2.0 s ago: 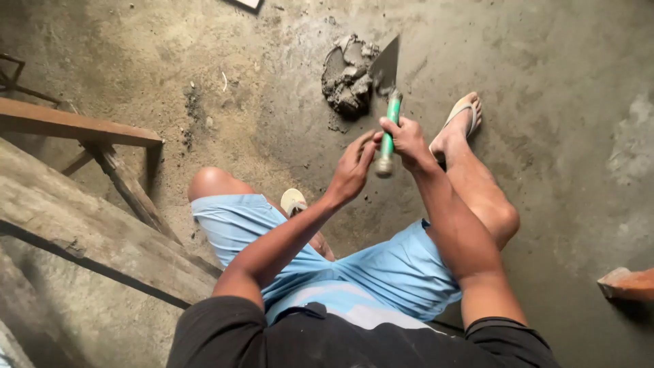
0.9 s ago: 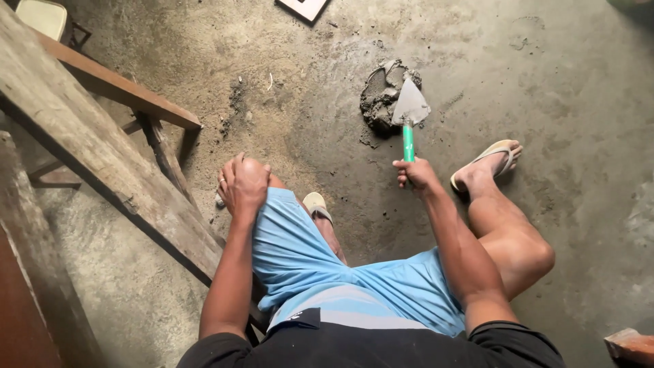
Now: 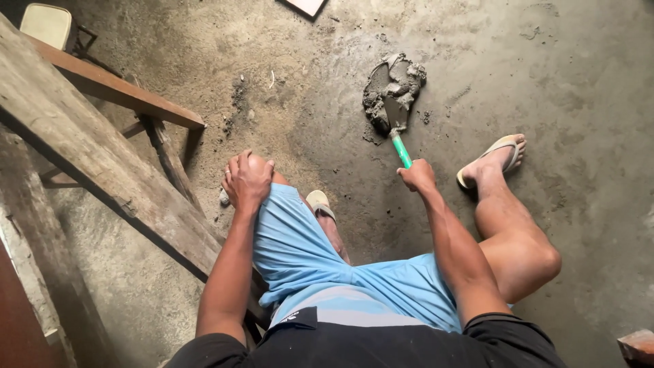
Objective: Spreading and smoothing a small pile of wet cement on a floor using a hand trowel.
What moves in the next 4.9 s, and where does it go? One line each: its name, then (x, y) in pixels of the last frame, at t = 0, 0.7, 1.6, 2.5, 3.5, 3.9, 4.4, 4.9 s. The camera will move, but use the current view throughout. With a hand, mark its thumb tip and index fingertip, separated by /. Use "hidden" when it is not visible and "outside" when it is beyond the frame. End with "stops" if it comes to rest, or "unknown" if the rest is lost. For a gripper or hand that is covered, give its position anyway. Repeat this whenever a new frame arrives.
green-handled trowel: (395, 136) (421, 137) (426, 120) (419, 123) (397, 147) (397, 173) (392, 119) (394, 142)
pile of wet cement: (392, 93) (400, 87) (402, 91) (399, 94) (383, 122) (384, 117) (393, 86) (390, 91)
left hand: (273, 162)/(251, 151) (278, 159)/(256, 149) (296, 147)/(280, 144) (293, 147)/(275, 148) (283, 147)/(270, 150) stops
right hand: (399, 170)/(409, 171) (449, 171)/(460, 172) (437, 170)/(443, 170) (429, 170)/(435, 166) (408, 179)/(415, 179) (416, 194)/(424, 198) (386, 144)/(394, 155) (396, 156)/(389, 172)

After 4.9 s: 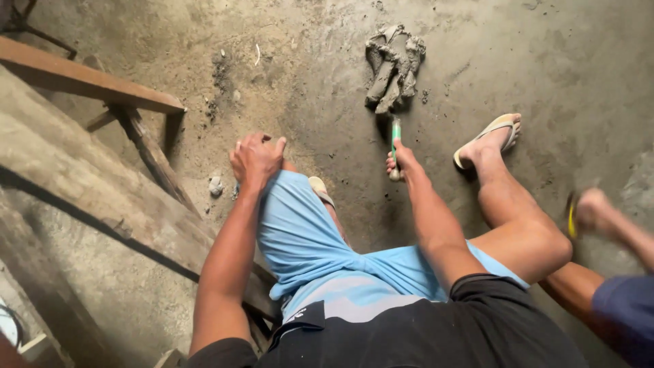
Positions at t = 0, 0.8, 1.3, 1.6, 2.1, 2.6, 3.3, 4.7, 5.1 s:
green-handled trowel: (395, 123) (431, 117) (421, 97) (408, 82) (418, 42) (458, 43) (432, 88) (405, 117) (410, 107)
pile of wet cement: (393, 67) (399, 78) (421, 71) (426, 37) (428, 32) (428, 40) (406, 62) (402, 65) (405, 67)
green and yellow can: hidden hidden hidden (358, 248) (380, 209) (376, 218) (383, 224) stops
left hand: (284, 139)/(268, 140) (384, 253)/(385, 254) (399, 249)/(399, 249) (397, 208)/(395, 210) (414, 176)/(412, 178) (402, 190)/(399, 191) (384, 117)/(374, 113) (345, 7)/(344, 41) (329, 14)/(334, 42)
right hand: (397, 138)/(389, 155) (459, 149)/(458, 123) (455, 132)/(450, 104) (433, 114)/(430, 93) (443, 70)/(436, 54) (484, 69)/(477, 52) (446, 111)/(451, 97) (415, 149)/(422, 140) (420, 125)/(424, 119)

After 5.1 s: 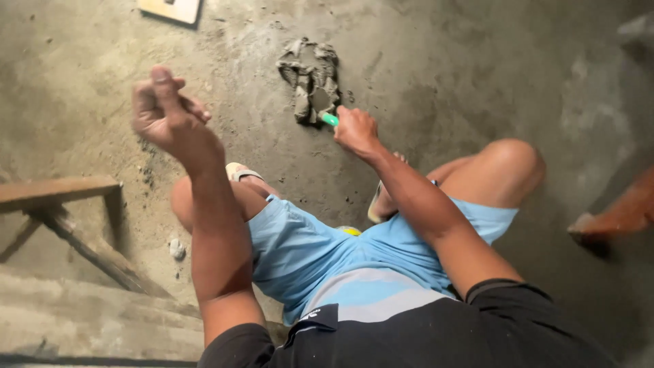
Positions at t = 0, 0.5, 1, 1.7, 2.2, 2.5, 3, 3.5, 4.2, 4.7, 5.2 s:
green-handled trowel: (325, 116) (334, 108) (335, 108) (361, 112) (379, 44) (336, 44) (368, 99) (374, 77) (339, 115) (341, 127) (338, 152)
pile of wet cement: (309, 79) (312, 76) (312, 76) (312, 76) (312, 76) (298, 51) (292, 69) (276, 57) (277, 104) (281, 115) (295, 108)
left hand: (156, 75)/(180, 97) (179, 83)/(196, 110) (203, 85)/(214, 113) (216, 93)/(217, 108) (194, 97)/(198, 109) (201, 97)/(203, 107) (187, 101)/(195, 120) (172, 109)/(180, 121) (102, 109)/(142, 113) (83, 146)/(132, 137) (93, 145)/(136, 143)
right hand: (340, 130)/(342, 123) (356, 118)/(351, 116) (365, 119)/(353, 123) (371, 137)/(382, 133) (396, 61)/(408, 57) (366, 47)/(369, 43) (404, 109)/(405, 101) (387, 99)/(397, 101) (370, 136)/(368, 130) (336, 157)/(344, 166) (329, 175)/(334, 183)

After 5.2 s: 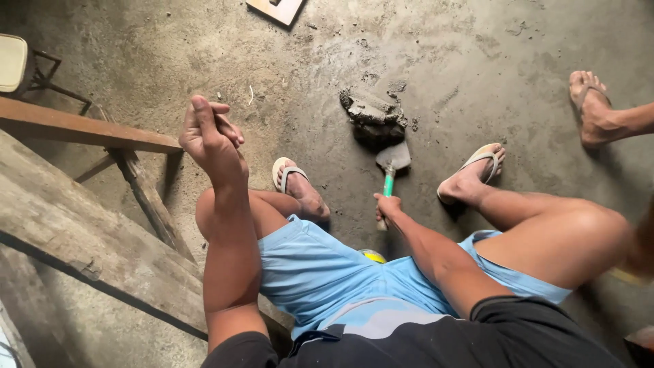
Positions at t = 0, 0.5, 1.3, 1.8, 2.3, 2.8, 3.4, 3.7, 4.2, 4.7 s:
green-handled trowel: (389, 174) (384, 122) (389, 135) (372, 142) (398, 141) (388, 131) (382, 132) (428, 113) (396, 110) (389, 154)
pile of wet cement: (375, 116) (370, 99) (360, 97) (361, 105) (365, 108) (371, 104) (372, 105) (371, 105) (365, 106) (363, 117)
left hand: (194, 101)/(227, 110) (222, 100)/(243, 114) (211, 93)/(235, 107) (228, 83)/(250, 99) (227, 88)/(250, 102) (169, 88)/(202, 95) (187, 75)/(223, 85) (176, 80)/(214, 89) (164, 97)/(202, 101) (189, 82)/(226, 93)
right hand: (374, 194)/(377, 202) (381, 154)/(388, 150) (390, 153)/(389, 169) (375, 163)/(384, 169) (400, 155)/(405, 164) (393, 147)/(400, 154) (389, 148)/(395, 155) (422, 133)/(430, 152) (395, 142)/(404, 138) (409, 189)/(411, 178)

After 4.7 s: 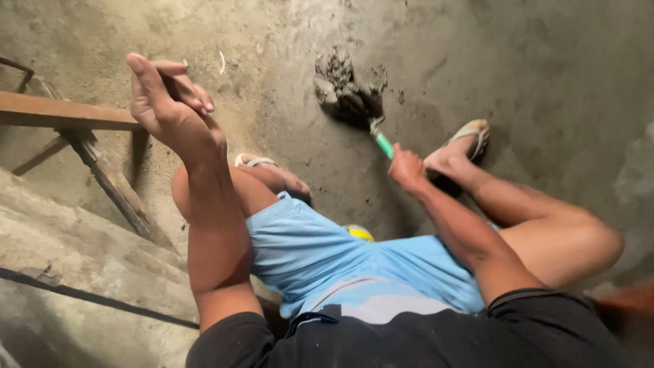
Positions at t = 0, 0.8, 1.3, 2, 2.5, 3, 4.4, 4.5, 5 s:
green-handled trowel: (376, 131) (369, 121) (386, 125) (359, 107) (405, 139) (388, 130) (365, 106) (358, 115) (351, 114)
pile of wet cement: (348, 90) (350, 95) (347, 94) (358, 99) (359, 105) (358, 104) (350, 87) (359, 82) (351, 79)
left hand: (133, 65)/(184, 77) (146, 83)/(182, 90) (116, 102)/(165, 109) (127, 100)/(172, 105) (108, 138)/(151, 137) (131, 151)/(171, 150) (217, 76)/(247, 89) (221, 72)/(250, 86) (228, 63)/(256, 77)
right hand: (395, 167)/(397, 156) (371, 136)/(377, 148) (383, 143)/(386, 157) (359, 120)/(362, 137) (398, 151)/(395, 170) (370, 149)/(379, 156) (359, 133)/(378, 139) (363, 144)/(376, 148) (352, 138)/(366, 144)

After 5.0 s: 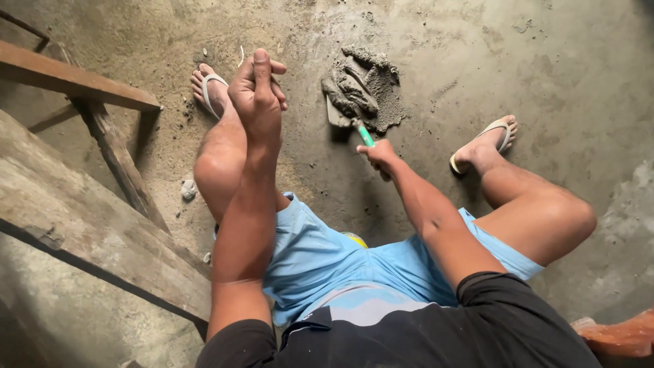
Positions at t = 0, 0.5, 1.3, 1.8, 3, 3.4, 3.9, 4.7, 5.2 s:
green-handled trowel: (358, 124) (372, 134) (355, 89) (388, 121) (409, 95) (388, 107) (409, 92) (391, 131) (384, 132)
pile of wet cement: (363, 90) (367, 92) (375, 102) (372, 105) (382, 89) (382, 83) (376, 80) (382, 102) (379, 103)
left hand: (261, 55)/(284, 72) (180, 81)/(233, 85) (190, 71)/(245, 80) (214, 71)/(263, 76) (249, 55)/(262, 62) (249, 52)/(262, 65) (247, 55)/(273, 67) (276, 73)/(284, 88) (297, 73)/(296, 85)
right hand: (357, 148)/(369, 154) (355, 153)/(362, 169) (341, 93)/(340, 107) (372, 145)/(381, 153) (395, 110)/(402, 125) (378, 137)/(373, 150) (407, 135)/(393, 151) (404, 166)/(393, 182) (389, 163)/(379, 178)

